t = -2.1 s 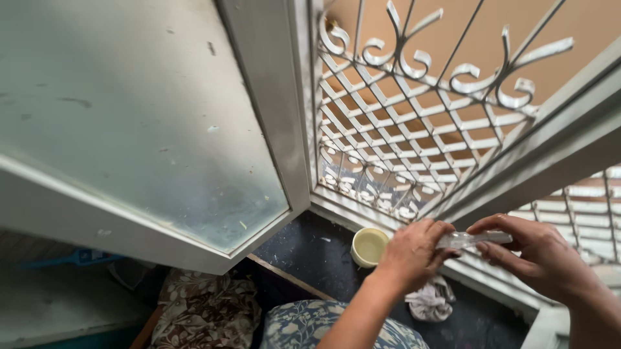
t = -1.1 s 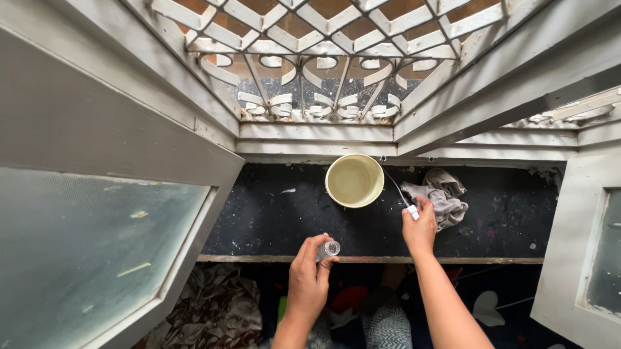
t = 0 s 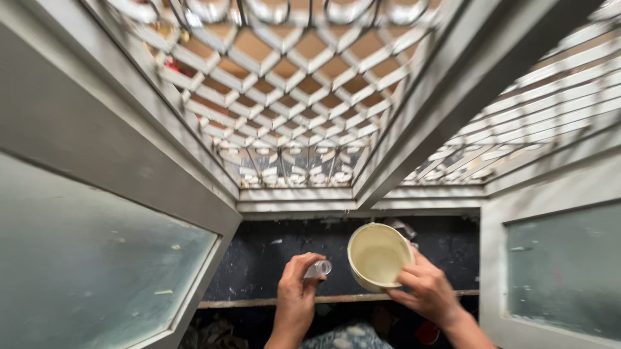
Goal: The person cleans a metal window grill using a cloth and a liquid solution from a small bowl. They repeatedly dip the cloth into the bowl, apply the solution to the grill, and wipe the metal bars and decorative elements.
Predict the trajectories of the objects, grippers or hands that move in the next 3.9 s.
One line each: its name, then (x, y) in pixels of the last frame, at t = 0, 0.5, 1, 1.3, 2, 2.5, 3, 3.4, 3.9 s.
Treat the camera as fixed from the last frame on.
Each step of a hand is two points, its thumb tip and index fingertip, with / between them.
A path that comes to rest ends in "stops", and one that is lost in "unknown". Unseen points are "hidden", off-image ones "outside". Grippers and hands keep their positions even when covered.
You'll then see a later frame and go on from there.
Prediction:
small clear plastic bottle: (316, 269) (503, 286) outside outside outside outside outside outside outside
cream plastic bowl: (379, 257) outside outside outside outside outside outside outside outside
left hand: (316, 274)/(322, 254) (501, 308)/(514, 262) outside outside outside outside outside outside outside
right hand: (389, 285)/(396, 277) outside outside outside outside outside outside outside outside

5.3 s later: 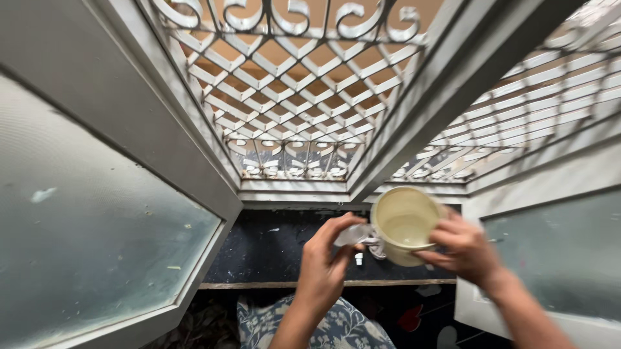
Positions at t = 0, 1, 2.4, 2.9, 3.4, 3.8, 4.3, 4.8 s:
small clear plastic bottle: (351, 236) (308, 239) outside outside outside outside outside outside
white spray nozzle with tube: (359, 258) (359, 258) outside (583, 117) (594, 87) (586, 65) (589, 64) outside
cream plastic bowl: (408, 224) (278, 219) stops
left hand: (354, 244)/(361, 219) (309, 247)/(312, 229) (600, 192)/(620, 151) outside outside outside outside outside
right hand: (414, 254)/(429, 244) (334, 246)/(344, 229) outside outside outside outside outside outside

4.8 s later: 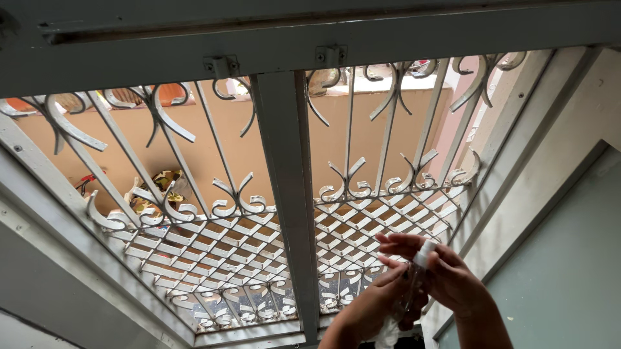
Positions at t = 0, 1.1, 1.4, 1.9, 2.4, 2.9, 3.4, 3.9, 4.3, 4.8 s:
small clear plastic bottle: (405, 299) outside outside outside outside outside hidden hidden hidden hidden
white spray nozzle with tube: (424, 255) (326, 346) outside outside outside outside hidden hidden hidden hidden
gray cleaning cloth: outside outside outside outside (410, 334) (416, 344) (432, 271) (387, 253) (402, 255) (391, 252)
left hand: (408, 273)/(422, 278) outside/(317, 346) outside/(313, 344) (352, 340)/(354, 315) (392, 316)/(388, 303) (396, 302)/(397, 296) (385, 227)/(381, 218) (361, 202)/(351, 202) (355, 203)/(349, 197) (359, 202)/(354, 196)
right hand: (436, 254)/(396, 238) (359, 346)/(360, 343) outside (381, 340)/(379, 332) (420, 319)/(421, 290) (413, 322)/(409, 323) (444, 252)/(456, 232) (395, 205)/(402, 205) (408, 202)/(398, 197) (401, 204)/(398, 198)

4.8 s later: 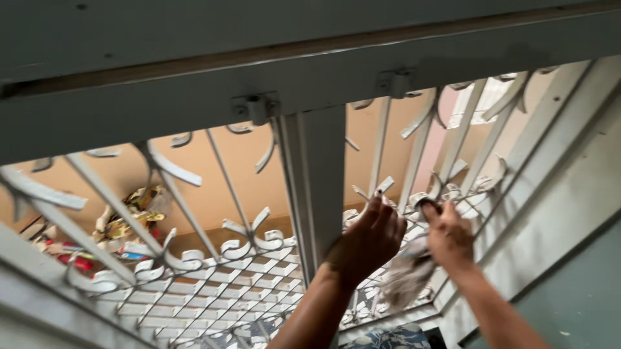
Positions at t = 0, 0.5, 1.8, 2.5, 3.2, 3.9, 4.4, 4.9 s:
gray cleaning cloth: (410, 262) (418, 251) (440, 250) (430, 267) (464, 256) (456, 251) (466, 244) (457, 249)
left hand: (394, 220)/(386, 213) (376, 219)/(382, 181) (396, 230)/(416, 200) (405, 224)/(408, 197) (401, 225)/(404, 195) (405, 225)/(408, 197) stops
right hand: (432, 214)/(427, 206) (446, 216)/(442, 204) (449, 227)/(456, 218) (445, 234)/(452, 216) (478, 232)/(485, 216) (466, 228)/(480, 206) (471, 232)/(482, 216) (464, 211)/(481, 201)

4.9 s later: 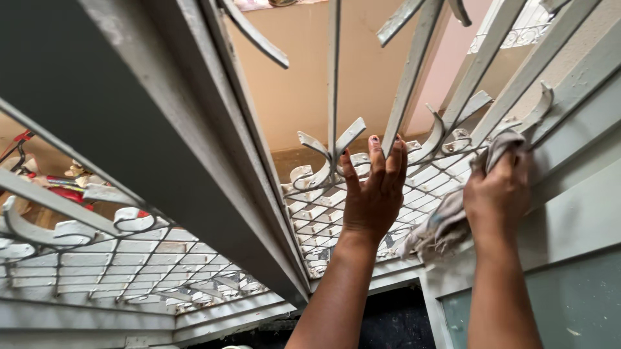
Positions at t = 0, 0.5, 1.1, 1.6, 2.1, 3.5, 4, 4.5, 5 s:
gray cleaning cloth: (458, 208) (457, 217) (459, 219) (478, 203) (513, 130) (573, 170) (484, 167) (454, 199) (455, 198)
left hand: (391, 173)/(396, 141) (389, 173)/(397, 138) (394, 174)/(399, 138) (401, 179)/(406, 134) (412, 165)/(411, 108) (363, 117)/(375, 78) (373, 114)/(373, 74) (377, 122)/(367, 75) (370, 141)/(384, 102)
right hand: (474, 157)/(499, 142) (483, 165)/(517, 138) (484, 170)/(485, 153) (515, 149)/(540, 127) outside outside (534, 40)/(545, 28) (493, 145)/(501, 116) (502, 110)/(516, 102)

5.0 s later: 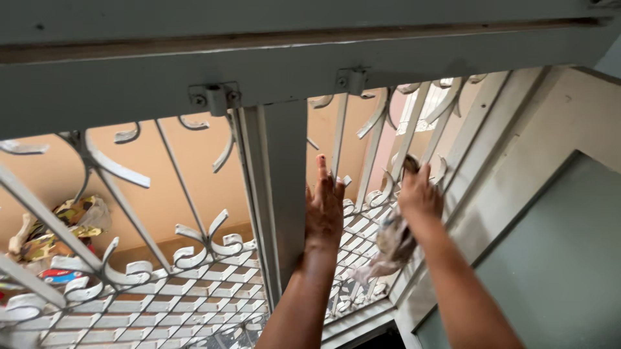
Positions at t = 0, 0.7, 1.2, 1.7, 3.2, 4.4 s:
gray cleaning cloth: (393, 236) (391, 251) (381, 248) (384, 268) (355, 234) (384, 205)
left hand: (335, 201)/(340, 177) (335, 200)/(332, 180) (332, 204)/(328, 186) (331, 204)/(324, 186) (323, 214)/(317, 182) (316, 218)/(319, 182)
right hand: (406, 178)/(413, 173) (387, 220)/(395, 223) (385, 220)/(385, 220) (392, 237)/(397, 232) (350, 201)/(356, 182) (385, 138)/(399, 149)

